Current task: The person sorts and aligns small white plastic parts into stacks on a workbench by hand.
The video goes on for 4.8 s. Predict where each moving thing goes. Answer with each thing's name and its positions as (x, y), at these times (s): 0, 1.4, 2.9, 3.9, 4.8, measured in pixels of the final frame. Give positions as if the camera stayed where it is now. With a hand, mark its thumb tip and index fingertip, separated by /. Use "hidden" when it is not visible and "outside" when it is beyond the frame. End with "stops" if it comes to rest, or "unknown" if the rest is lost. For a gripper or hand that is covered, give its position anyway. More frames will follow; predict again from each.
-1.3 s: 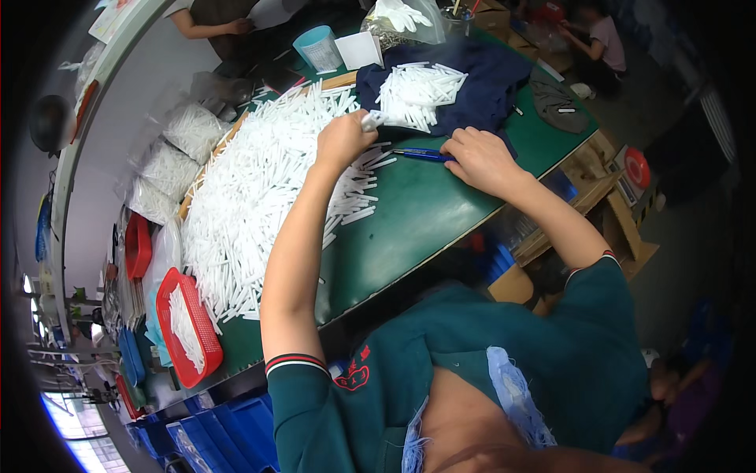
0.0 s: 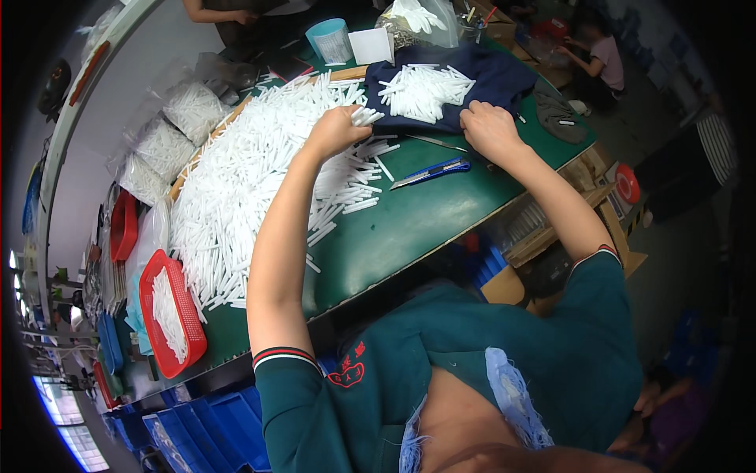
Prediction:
bunch of white plastic tubes: (365, 117) (372, 154) (260, 259) (292, 221) (260, 199)
thin red-handled metal tool: (442, 144) (477, 131) hidden hidden hidden
left hand: (367, 130)/(362, 124) (362, 163)/(365, 152) (239, 237)/(244, 229) (282, 196)/(289, 193) (269, 193)/(277, 188)
right hand: (468, 126)/(470, 122) (508, 131)/(501, 123) (388, 97)/(389, 92) (305, 233)/(275, 174) (315, 234)/(282, 168)

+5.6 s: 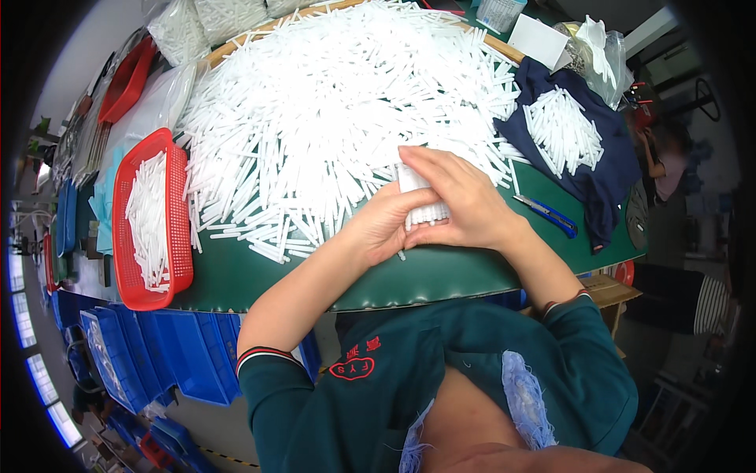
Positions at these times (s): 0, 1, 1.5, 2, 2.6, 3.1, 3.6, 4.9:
bunch of white plastic tubes: (421, 196) (413, 194) (438, 210) (438, 211) (441, 200) (436, 208) (436, 203) (428, 210)
left hand: (439, 187)/(445, 181) (363, 142)/(428, 147) (368, 154)/(467, 177) unknown
right hand: (414, 237)/(404, 152) (440, 247)/(423, 175) (437, 239)/(429, 174) (437, 244)/(430, 173) (559, 125)/(590, 108) (428, 218)/(427, 154) (435, 217)/(427, 155) (423, 257)/(414, 174)

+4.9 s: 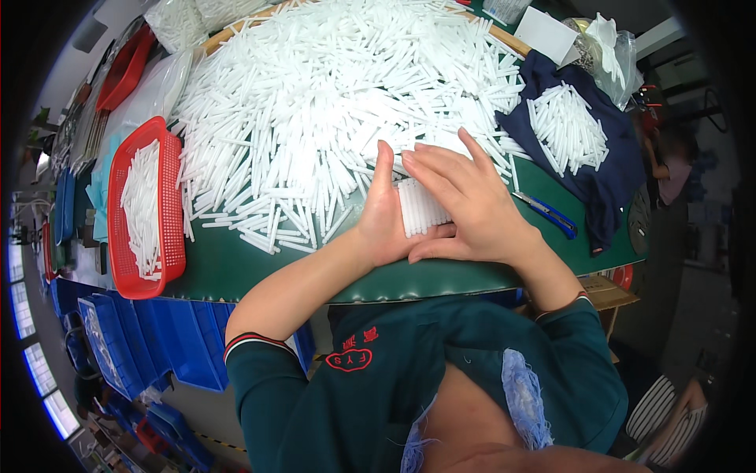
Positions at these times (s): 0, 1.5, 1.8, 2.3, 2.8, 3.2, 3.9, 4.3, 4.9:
bunch of white plastic tubes: (423, 205) (436, 197) (434, 198) (436, 197) (421, 195) (429, 202) (430, 203) (431, 203) (420, 196)
left hand: (377, 136)/(455, 160) (372, 134)/(455, 154) (370, 135)/(458, 155) (370, 132)/(465, 154) (342, 130)/(455, 149) (353, 139)/(456, 167) (359, 137)/(456, 169) unknown
right hand: (416, 252)/(410, 167) (454, 193)/(443, 147) (457, 192)/(442, 153) (466, 186)/(450, 156) (442, 233)/(465, 123) (435, 224)/(450, 134) (439, 217)/(451, 131) (438, 241)/(442, 154) (451, 237)/(481, 126)

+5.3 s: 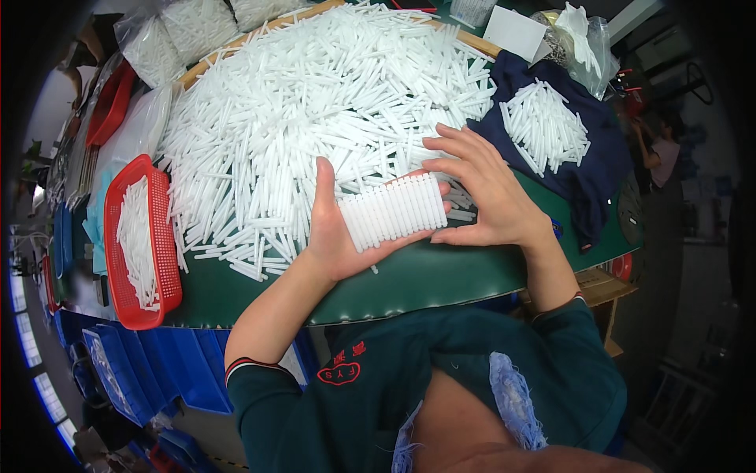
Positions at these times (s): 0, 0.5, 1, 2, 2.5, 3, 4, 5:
right hand: (437, 232)/(430, 161) (445, 231)/(431, 174) (452, 215)/(448, 153) (399, 255)/(391, 183) (412, 241)/(411, 158) (429, 235)/(425, 161) (430, 230)/(419, 158) (423, 227)/(400, 172)

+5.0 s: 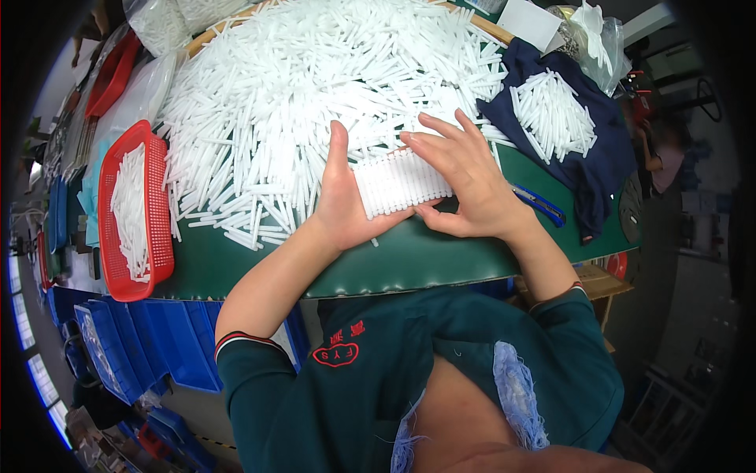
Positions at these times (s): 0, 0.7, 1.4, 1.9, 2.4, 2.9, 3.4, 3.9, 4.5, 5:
single white plastic tube: hidden hidden (421, 179) (468, 133) hidden hidden hidden hidden hidden hidden
left hand: (325, 120)/(417, 129) (324, 118)/(429, 135) (331, 126)/(428, 134) (331, 119)/(431, 142) (323, 112)/(433, 134) (334, 118)/(423, 131) (330, 118)/(435, 137) (328, 115)/(437, 137) (323, 121)/(426, 130) unknown
right hand: (426, 202)/(409, 142) (442, 195)/(421, 131) (435, 202)/(408, 145) (472, 156)/(473, 105) (541, 96)/(557, 72) (411, 207)/(382, 149) (464, 147)/(468, 87) (471, 149)/(485, 90) (416, 221)/(406, 139) (433, 198)/(423, 140)

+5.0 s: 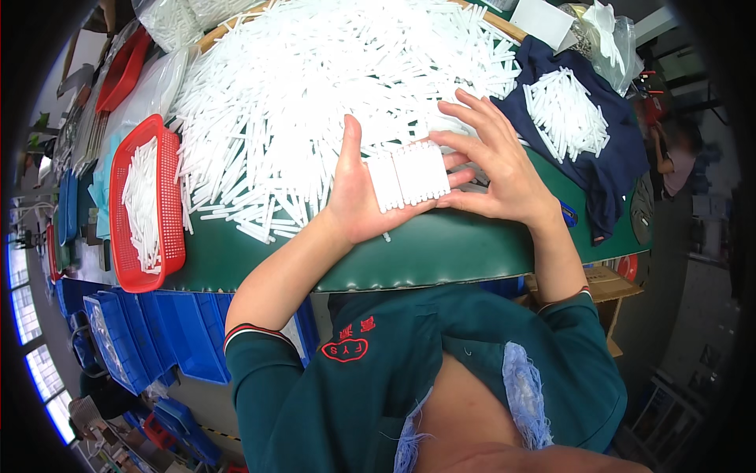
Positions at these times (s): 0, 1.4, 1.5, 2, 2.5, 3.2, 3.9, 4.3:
bunch of white plastic tubes: hidden (409, 178) (410, 178) hidden hidden (127, 158) hidden hidden
right hand: (446, 194)/(436, 137) (446, 196)/(447, 120) (453, 182)/(457, 114) (485, 144)/(482, 106) (493, 137)/(485, 107) (480, 131)/(474, 104) (432, 169)/(428, 122) (428, 174)/(424, 127)

